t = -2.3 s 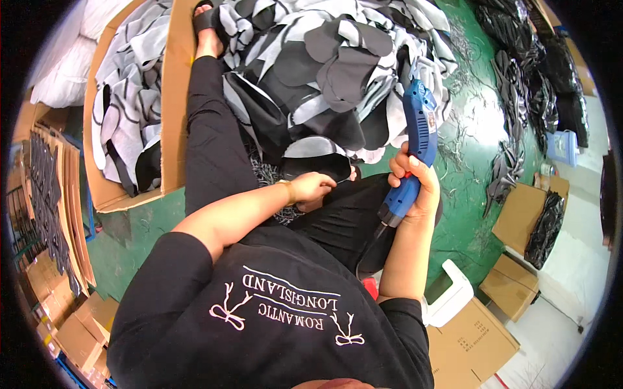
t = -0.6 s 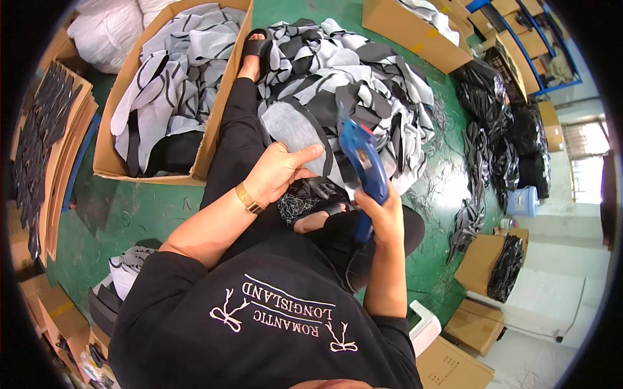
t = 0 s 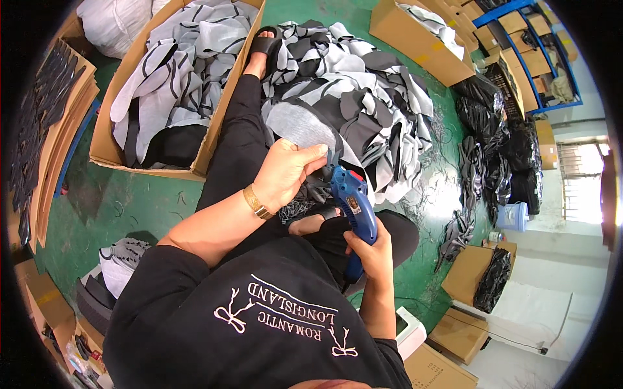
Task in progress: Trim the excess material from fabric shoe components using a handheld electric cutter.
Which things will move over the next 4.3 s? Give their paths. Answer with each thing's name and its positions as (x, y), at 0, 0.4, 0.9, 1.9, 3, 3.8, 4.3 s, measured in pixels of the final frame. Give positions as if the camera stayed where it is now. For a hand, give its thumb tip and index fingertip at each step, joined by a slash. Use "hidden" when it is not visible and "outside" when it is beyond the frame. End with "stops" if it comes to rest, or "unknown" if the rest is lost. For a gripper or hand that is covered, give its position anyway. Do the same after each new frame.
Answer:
blue electric cutter: (358, 212) (363, 209) (365, 205) (377, 197) (373, 212) (366, 162) (369, 218)
grey and black fabric shoe piece: (307, 131) (307, 129) (307, 130) (314, 142) (326, 157) (330, 188) (325, 179)
left hand: (322, 146)/(322, 153) (328, 149)/(327, 156) (324, 157)/(326, 153) (325, 140)/(325, 138) (334, 164)/(336, 152) (348, 166)/(351, 155) (339, 144)/(342, 138)
right hand: (345, 233)/(352, 221) (350, 232)/(356, 220) (353, 230)/(359, 215) (365, 224)/(367, 210) (363, 236)/(368, 219) (352, 192)/(361, 178) (363, 245)/(362, 232)

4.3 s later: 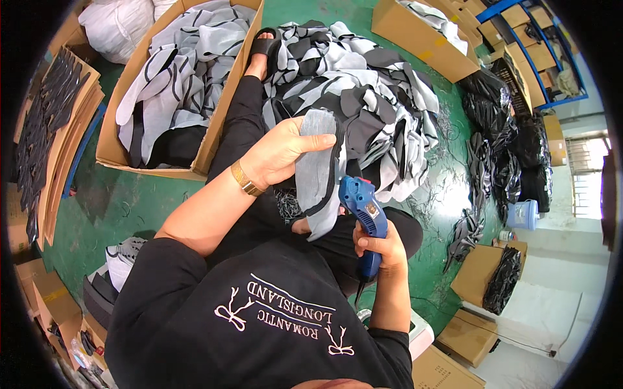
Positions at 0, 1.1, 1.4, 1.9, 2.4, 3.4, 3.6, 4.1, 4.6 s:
blue electric cutter: (368, 214) (370, 200) (389, 180) (363, 206) (371, 188) (369, 200) (372, 203) (374, 187) (361, 156)
grey and black fabric shoe piece: (318, 173) (324, 186) (320, 172) (312, 161) (318, 166) (313, 163) (310, 167) (313, 177) (326, 194)
left hand: (331, 137)/(335, 131) (347, 158)/(352, 145) (333, 134)/(342, 125) (330, 136)/(335, 110) (333, 143)/(341, 126) (322, 145)/(323, 136) (322, 152)/(321, 146) (313, 171)/(314, 167) (323, 151)/(340, 156)
right hand: (361, 242)/(361, 229) (364, 233)/(358, 223) (375, 209)/(372, 197) (357, 235)/(352, 224) (362, 217)/(358, 209) (358, 227)/(364, 214) (361, 230)/(366, 214) (362, 216)/(366, 201) (345, 192)/(354, 175)

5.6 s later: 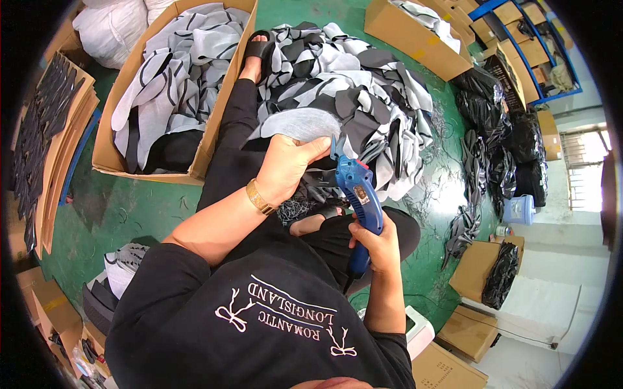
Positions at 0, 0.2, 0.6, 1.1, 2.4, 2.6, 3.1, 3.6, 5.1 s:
blue electric cutter: (362, 199) (364, 195) (368, 195) (374, 202) (368, 221) (365, 225) (362, 220) (385, 182) (358, 206)
grey and black fabric shoe piece: (300, 128) (298, 129) (296, 129) (296, 128) (320, 158) (329, 154) (327, 144) (332, 153) (304, 147)
left hand: (327, 139)/(328, 131) (327, 142)/(329, 132) (324, 148)/(327, 135) (311, 159)/(321, 142) (325, 153)/(337, 145) (331, 155)/(341, 148) (333, 161)/(340, 145) (337, 176)/(345, 155) (313, 154)/(316, 144)
right hand: (352, 227)/(356, 215) (353, 225)/(356, 213) (358, 225)/(361, 214) (365, 231)/(366, 217) (365, 247)/(360, 236) (363, 252)/(356, 239) (357, 247)/(351, 236) (372, 208)/(369, 197) (350, 232)/(355, 219)

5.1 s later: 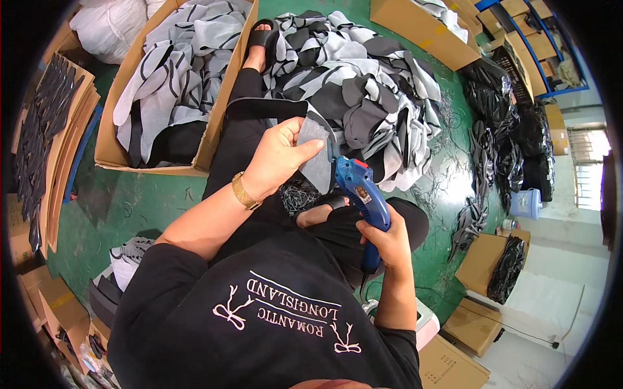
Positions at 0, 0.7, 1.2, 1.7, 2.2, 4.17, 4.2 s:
blue electric cutter: (367, 197) (369, 200) (372, 183) (416, 159) (401, 154) (362, 198) (362, 199)
grey and black fabric shoe piece: (311, 136) (310, 163) (317, 162) (177, 62) (181, 72) stops
grey and black fabric shoe piece: hidden hidden (297, 119) (297, 119) (291, 107) (299, 123) (297, 123)
left hand: (321, 144)/(324, 133) (317, 163)/(322, 156) (308, 170)/(318, 161) (159, 85)/(158, 78) (306, 129)/(298, 136) (323, 141)/(323, 131) (324, 142)/(324, 131)
right hand: (359, 224)/(364, 210) (362, 229)/(364, 210) (367, 212)/(365, 199) (408, 175)/(401, 167) (396, 170)/(390, 166) (351, 224)/(358, 212) (351, 223)/(358, 212)

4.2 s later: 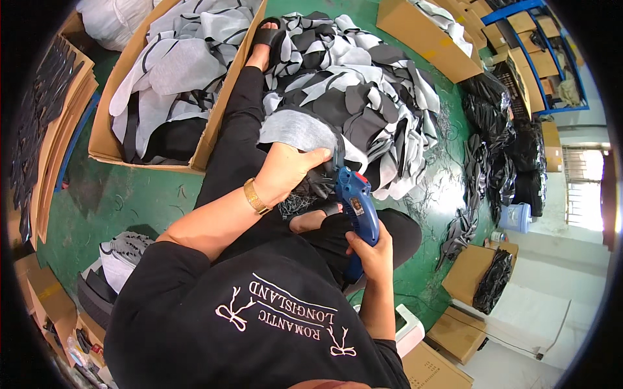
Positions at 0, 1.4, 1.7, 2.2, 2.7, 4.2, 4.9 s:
blue electric cutter: (359, 210) (361, 160) (376, 195) (362, 212) (367, 208) (351, 211) (352, 205)
grey and black fabric shoe piece: (305, 134) (328, 166) (319, 154) (319, 143) (326, 154) (272, 173) (308, 177)
left hand: (327, 152)/(328, 142) (338, 176)/(343, 162) (323, 144)/(324, 136) (323, 145)/(327, 135) (327, 157)/(333, 146) (296, 137)/(305, 121) (324, 160)/(331, 133)
right hand: (348, 234)/(355, 223) (344, 191)/(359, 179) (363, 222)/(366, 209) (353, 239)/(358, 222) (357, 236)/(362, 219) (346, 242)/(344, 226) (348, 239)/(342, 226)

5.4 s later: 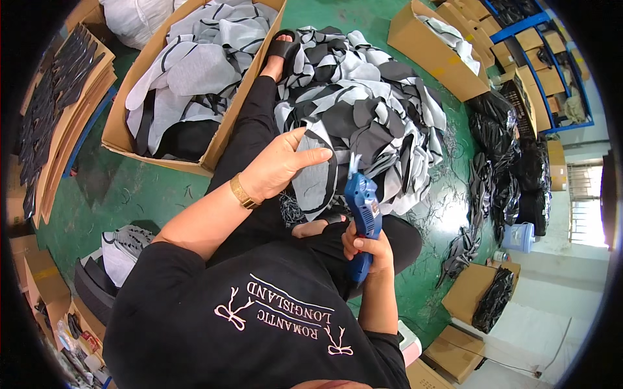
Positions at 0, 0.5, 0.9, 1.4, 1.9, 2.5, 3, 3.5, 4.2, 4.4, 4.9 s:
blue electric cutter: (365, 212) (355, 219) (380, 204) (361, 214) (369, 216) (377, 187) (349, 180) (377, 203) (365, 215) (370, 216) (379, 198)
grey and black fabric shoe piece: (315, 173) (308, 184) (315, 168) (314, 169) (314, 168) (318, 183) (322, 210) (310, 142) (318, 145) (318, 146) (321, 157)
left hand: (327, 153)/(332, 141) (329, 166)/(338, 143) (323, 153)/(329, 144) (322, 156)/(325, 143) (318, 169)/(326, 156) (317, 191)/(326, 183) (327, 155)/(343, 160) (323, 148)/(328, 139) (330, 158)/(336, 145) (328, 160)/(337, 147) (323, 176)/(338, 163)
right hand: (359, 243)/(355, 234) (349, 248)/(346, 241) (364, 230)/(368, 219) (350, 241)/(355, 227) (359, 245)/(364, 228) (359, 219)/(364, 204) (341, 214)/(350, 196) (361, 231)/(366, 218) (355, 243)/(355, 230) (360, 245)/(361, 231) (367, 229)/(368, 215)

